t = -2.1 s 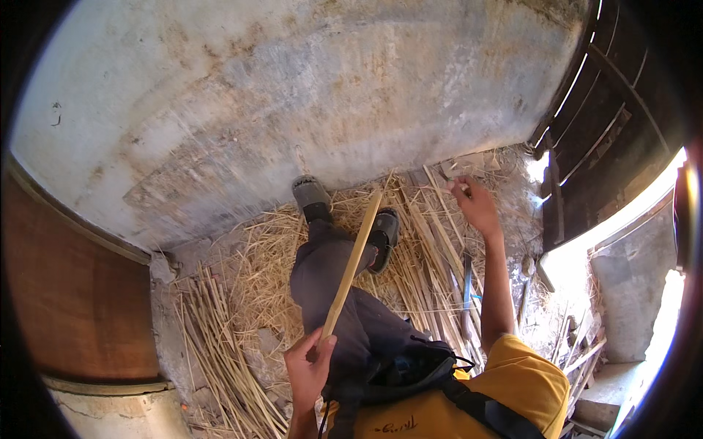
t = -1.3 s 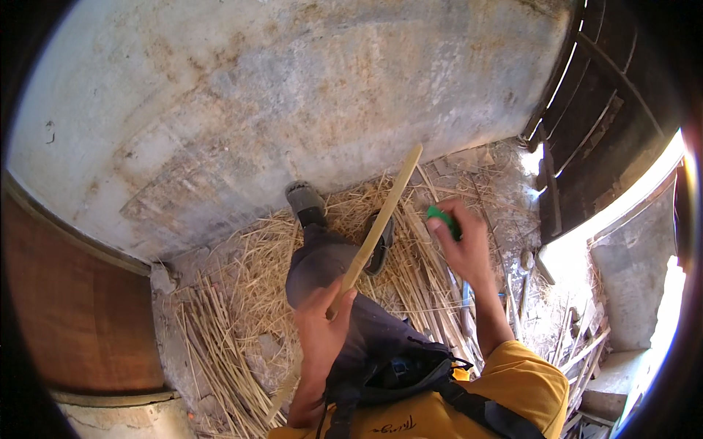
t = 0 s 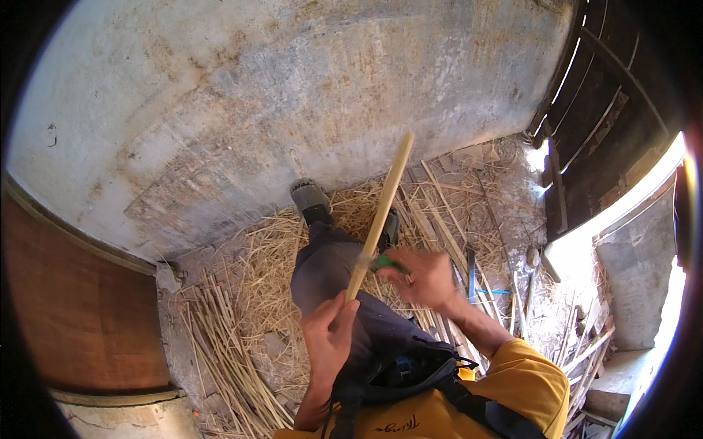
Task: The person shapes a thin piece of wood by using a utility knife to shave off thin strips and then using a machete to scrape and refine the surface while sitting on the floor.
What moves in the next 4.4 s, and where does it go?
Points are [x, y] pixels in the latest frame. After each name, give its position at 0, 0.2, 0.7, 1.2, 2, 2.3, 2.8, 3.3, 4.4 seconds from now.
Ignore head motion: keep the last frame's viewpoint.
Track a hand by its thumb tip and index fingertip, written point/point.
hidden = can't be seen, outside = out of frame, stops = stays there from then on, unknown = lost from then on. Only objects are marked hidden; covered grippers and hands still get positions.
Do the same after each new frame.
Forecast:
long flat bamboo strip: [361, 267] [361, 277] [342, 290] [337, 290] [337, 293] [341, 287] [352, 280] [342, 267] [380, 215]
green utility knife: [384, 263] [411, 221] [456, 207] [466, 230] [462, 235] [453, 220] [444, 226] [437, 240] [436, 176]
left hand: [355, 304]/[349, 292] [353, 316]/[348, 307] [335, 327]/[325, 315] [329, 331]/[321, 316] [333, 330]/[326, 308] [338, 323]/[328, 301] [348, 317]/[335, 294] [338, 311]/[329, 300] [332, 327]/[337, 325]
right hand: [379, 273]/[386, 256] [403, 224]/[410, 209] [450, 211]/[462, 203] [464, 231]/[462, 210] [461, 240]/[456, 221] [457, 225]/[459, 208] [429, 216]/[432, 204] [447, 233]/[437, 205] [412, 167]/[407, 167]

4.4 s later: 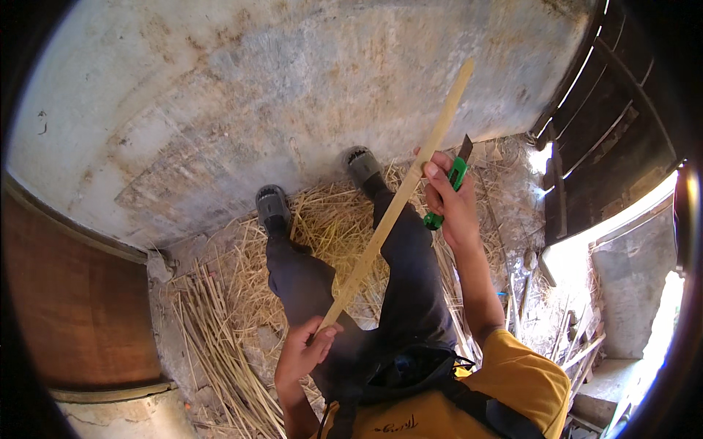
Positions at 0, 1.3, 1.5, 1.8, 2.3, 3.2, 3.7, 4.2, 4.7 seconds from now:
long flat bamboo strip: [391, 216] [376, 149] [375, 147] [372, 144] [372, 144] [371, 145] [390, 147] [399, 147] [385, 155]
green utility knife: [454, 179] [371, 289] [370, 291] [371, 294] [371, 295] [383, 273] [389, 277] [387, 280] [383, 273]
left hand: [333, 331]/[338, 328] [362, 301]/[337, 282] [361, 303]/[337, 282] [361, 305]/[337, 285] [360, 304]/[334, 290] [357, 305]/[342, 294] [350, 299]/[344, 303] [355, 300]/[348, 307] [352, 308]/[344, 316]
right hand: [430, 168]/[423, 167] [369, 301]/[372, 280] [369, 302]/[368, 284] [370, 304]/[370, 286] [370, 306]/[372, 287] [377, 279]/[384, 262] [377, 290]/[380, 267] [378, 291]/[381, 270] [376, 283]/[378, 263]

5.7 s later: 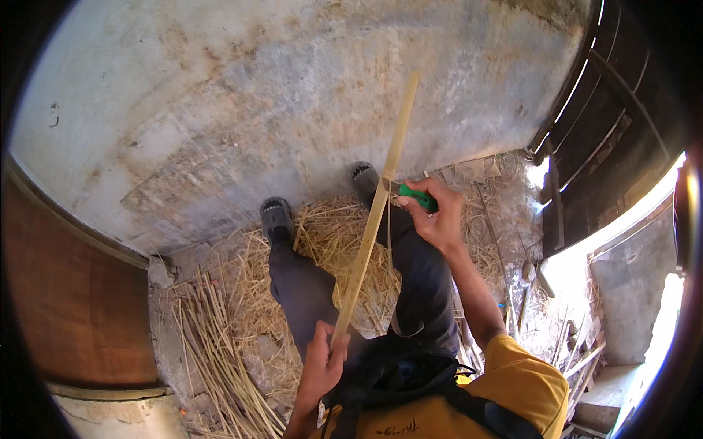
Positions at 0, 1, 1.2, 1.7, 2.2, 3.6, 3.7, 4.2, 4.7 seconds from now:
long flat bamboo strip: [377, 209] [361, 211] [370, 215] [374, 215] [370, 215] [368, 229] [367, 229] [368, 229] [371, 240]
green utility knife: [412, 194] [417, 199] [414, 194] [413, 200] [390, 235] [385, 263] [385, 264] [382, 270] [399, 242]
left hand: [347, 334]/[336, 341] [328, 322]/[323, 329] [330, 325]/[323, 329] [320, 325]/[310, 325] [357, 258]/[343, 238] [355, 273]/[364, 281] [354, 276]/[364, 284] [358, 279]/[367, 281] [356, 285]/[362, 299]
right hand: [400, 198]/[409, 184] [396, 196]/[391, 191] [381, 200]/[383, 188] [390, 208]/[390, 208] [373, 234]/[378, 234] [378, 277]/[383, 254] [377, 279]/[382, 256] [374, 282]/[380, 259] [388, 250]/[396, 235]

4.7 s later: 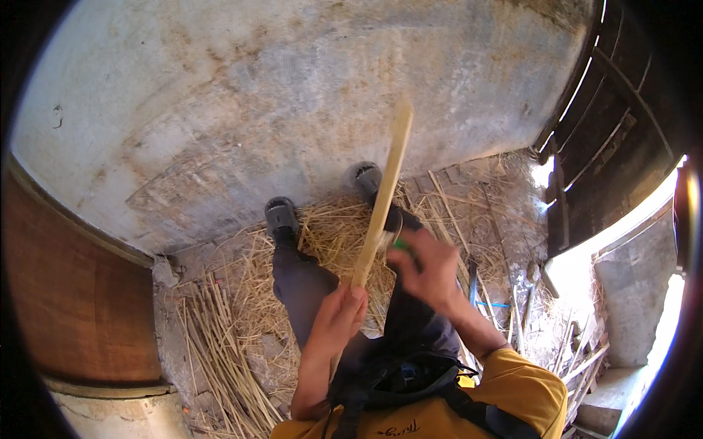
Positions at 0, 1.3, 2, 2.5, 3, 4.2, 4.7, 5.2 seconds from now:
long flat bamboo strip: [372, 241] [367, 249] [362, 269] [350, 285] [362, 298] [360, 283] [363, 278] [355, 272]
green utility knife: [401, 244] [384, 272] [400, 234] [397, 207] [456, 155] [405, 237] [411, 236] [375, 279]
left hand: [357, 286]/[364, 300] [355, 293]/[364, 295] [351, 312]/[357, 320] [344, 321]/[351, 327] [348, 337]/[354, 342] [347, 300]/[369, 323] [352, 299]/[358, 309] [344, 290]/[355, 307]
right hand: [390, 251]/[397, 236] [377, 284]/[383, 263] [390, 242]/[395, 226] [388, 215]/[394, 201] [445, 146]/[447, 145] [381, 243]/[371, 234] [381, 248]/[374, 231] [370, 289]/[375, 269]

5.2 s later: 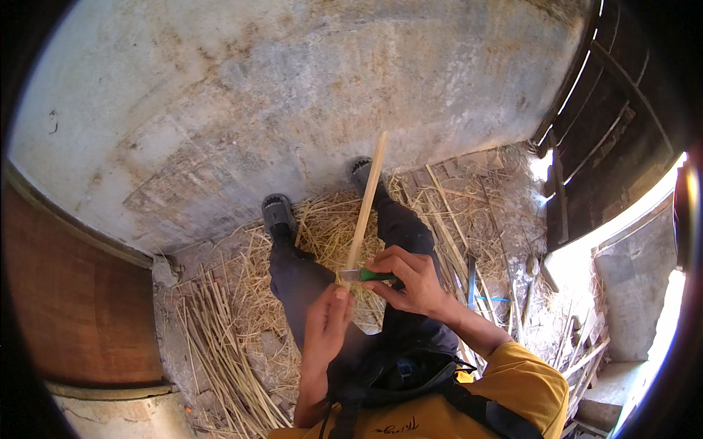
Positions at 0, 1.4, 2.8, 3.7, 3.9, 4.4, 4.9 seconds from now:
long flat bamboo strip: [350, 269] [346, 273] [348, 282] [345, 287] [339, 288] [334, 293] [353, 310]
green utility knife: [371, 275] [368, 272] [376, 270] [376, 261] [370, 260] [366, 244] [420, 146]
left hand: [339, 288]/[351, 304] [340, 294]/[347, 310] [345, 307]/[350, 312] [344, 313]/[343, 317] [339, 313]/[338, 318] [332, 317]/[331, 323] [341, 343]/[339, 348]
right hand: [366, 286]/[371, 266] [364, 283]/[368, 266] [366, 280]/[371, 261] [367, 271]/[371, 251] [361, 269]/[365, 250] [358, 252]/[362, 235] [410, 147]/[417, 146]

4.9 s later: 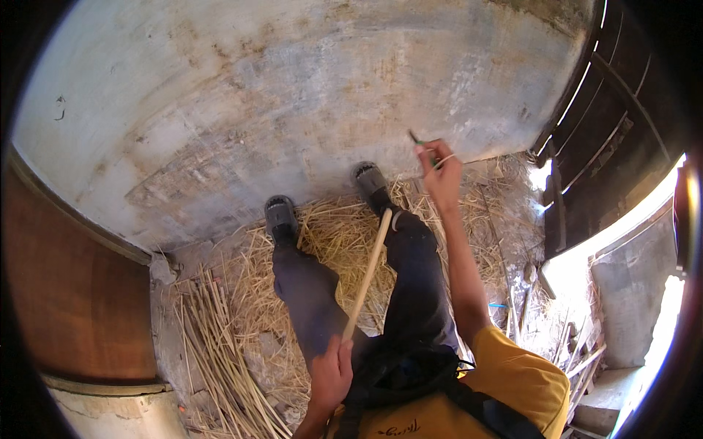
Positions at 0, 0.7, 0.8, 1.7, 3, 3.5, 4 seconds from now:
long flat bamboo strip: [357, 309] [356, 296] [356, 293] [363, 288] [355, 263] [356, 260] [360, 260]
green utility knife: [426, 151] [401, 221] [401, 223] [415, 224] [387, 268] [374, 279] [381, 276]
left hand: [345, 342]/[343, 348] [340, 320]/[356, 336] [345, 314]/[361, 321] [353, 307]/[357, 297] [350, 307]/[351, 293] [351, 303]/[355, 292] [354, 303]/[357, 289]
right hand: [417, 153]/[422, 151] [372, 223]/[362, 219] [372, 229]/[362, 223] [393, 223]/[375, 218] [379, 277]/[389, 252] [372, 293]/[379, 276] [376, 289]/[384, 275]

